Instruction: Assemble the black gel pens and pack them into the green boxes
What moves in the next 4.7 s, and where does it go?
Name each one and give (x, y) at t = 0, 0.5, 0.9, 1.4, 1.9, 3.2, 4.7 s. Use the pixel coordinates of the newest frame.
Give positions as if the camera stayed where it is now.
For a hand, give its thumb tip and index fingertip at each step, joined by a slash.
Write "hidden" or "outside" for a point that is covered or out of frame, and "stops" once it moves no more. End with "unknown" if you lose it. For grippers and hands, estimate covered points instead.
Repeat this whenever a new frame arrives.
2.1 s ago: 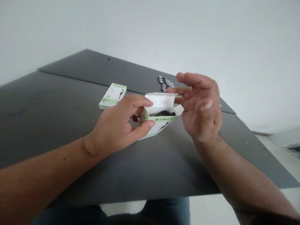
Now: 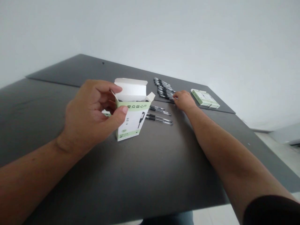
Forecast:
right hand: (175, 99)/(173, 98) (167, 106)/(167, 108) (161, 105)/(158, 105) (162, 111)/(160, 109) (171, 114)/(167, 113) (168, 111)/(166, 110) (160, 118)/(158, 111)

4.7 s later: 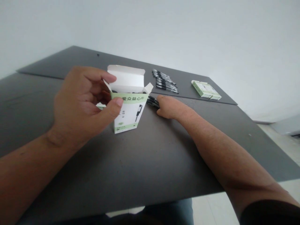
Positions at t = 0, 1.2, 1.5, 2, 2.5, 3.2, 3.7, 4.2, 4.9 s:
green and white pen box: (129, 109) (133, 112) (132, 112) (132, 114) (132, 114) (133, 113) (135, 112) stops
bunch of black gel pens: (155, 103) hidden hidden (162, 11) (151, 56) (142, 74) (132, 81) (131, 84) (131, 87)
left hand: (119, 103)/(114, 82) (127, 109)/(123, 92) (125, 109)/(122, 93) (126, 109)/(124, 92) (127, 110)/(125, 90) (126, 110)/(124, 91) (127, 110)/(125, 89) (127, 111)/(128, 86) (128, 113)/(130, 78)

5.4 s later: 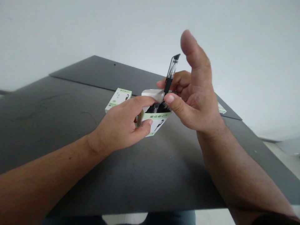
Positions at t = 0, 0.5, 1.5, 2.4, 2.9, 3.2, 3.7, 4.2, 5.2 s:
bunch of black gel pens: (160, 104) (160, 106) (159, 103) (159, 107) (158, 110) (159, 111) (158, 110) (159, 109) (154, 107)
left hand: (146, 120)/(156, 103) (147, 120)/(161, 95) (145, 120)/(155, 102) (146, 121)/(155, 104) (145, 122)/(160, 102) (146, 123)/(164, 102) (147, 121)/(162, 103) (147, 121)/(155, 109) (147, 124)/(155, 100)

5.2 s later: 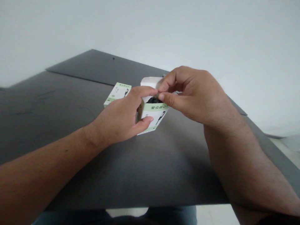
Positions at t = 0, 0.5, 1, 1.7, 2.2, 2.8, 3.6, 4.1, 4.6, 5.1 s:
green and white pen box: (154, 113) (154, 113) (154, 116) (155, 116) (156, 117) (156, 121) stops
bunch of black gel pens: (154, 99) (161, 100) (161, 101) (160, 101) (160, 102) hidden hidden hidden hidden hidden
left hand: (147, 118)/(155, 92) (148, 113)/(155, 100) (151, 114)/(158, 103) (150, 115)/(158, 99) (149, 109)/(154, 101) (153, 112)/(158, 99) (157, 113)/(159, 105) (158, 110)/(160, 106) (157, 113)/(159, 107) (156, 118)/(161, 111)
right hand: (155, 97)/(160, 96) (163, 96)/(163, 88) unknown

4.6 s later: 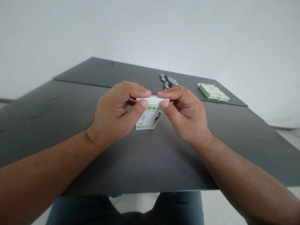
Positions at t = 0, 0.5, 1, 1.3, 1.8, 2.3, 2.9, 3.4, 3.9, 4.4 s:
green and white pen box: (150, 113) (150, 114) (150, 114) (149, 114) (149, 114) (149, 113) (149, 111) (145, 101) (138, 99) (133, 99)
left hand: (149, 103)/(151, 98) (149, 109)/(152, 102) (149, 110)/(149, 102) (148, 110)/(145, 104) (147, 106)/(145, 104) (146, 107)/(147, 97) (145, 110)/(149, 93) (120, 76)/(108, 61) (116, 97)/(118, 91) (118, 98)/(119, 94)
right hand: (160, 102)/(157, 97) (160, 107)/(156, 101) (158, 109)/(155, 101) (159, 109)/(155, 101) (159, 109)/(155, 100) (157, 113)/(159, 95) (153, 113)/(156, 88) (151, 111)/(154, 100) (139, 109)/(139, 99) (134, 112)/(136, 100)

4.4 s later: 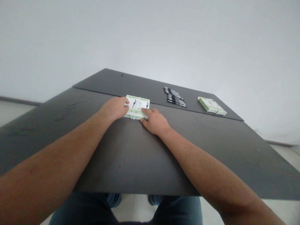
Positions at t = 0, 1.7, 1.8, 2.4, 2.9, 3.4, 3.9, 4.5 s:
green and white pen box: (208, 106) (194, 117) (193, 117) (155, 148) (155, 151) stops
large bunch of black gel pens: (176, 99) (176, 99) (176, 99) (176, 99) (176, 99) (173, 98) (170, 104) (174, 123)
left hand: (127, 107)/(128, 103) (140, 107)/(139, 106) (140, 107)/(139, 106) (141, 106)/(142, 106) (142, 106)/(142, 108) (141, 107)/(141, 110) (142, 110)/(142, 112) (144, 112)/(143, 114)

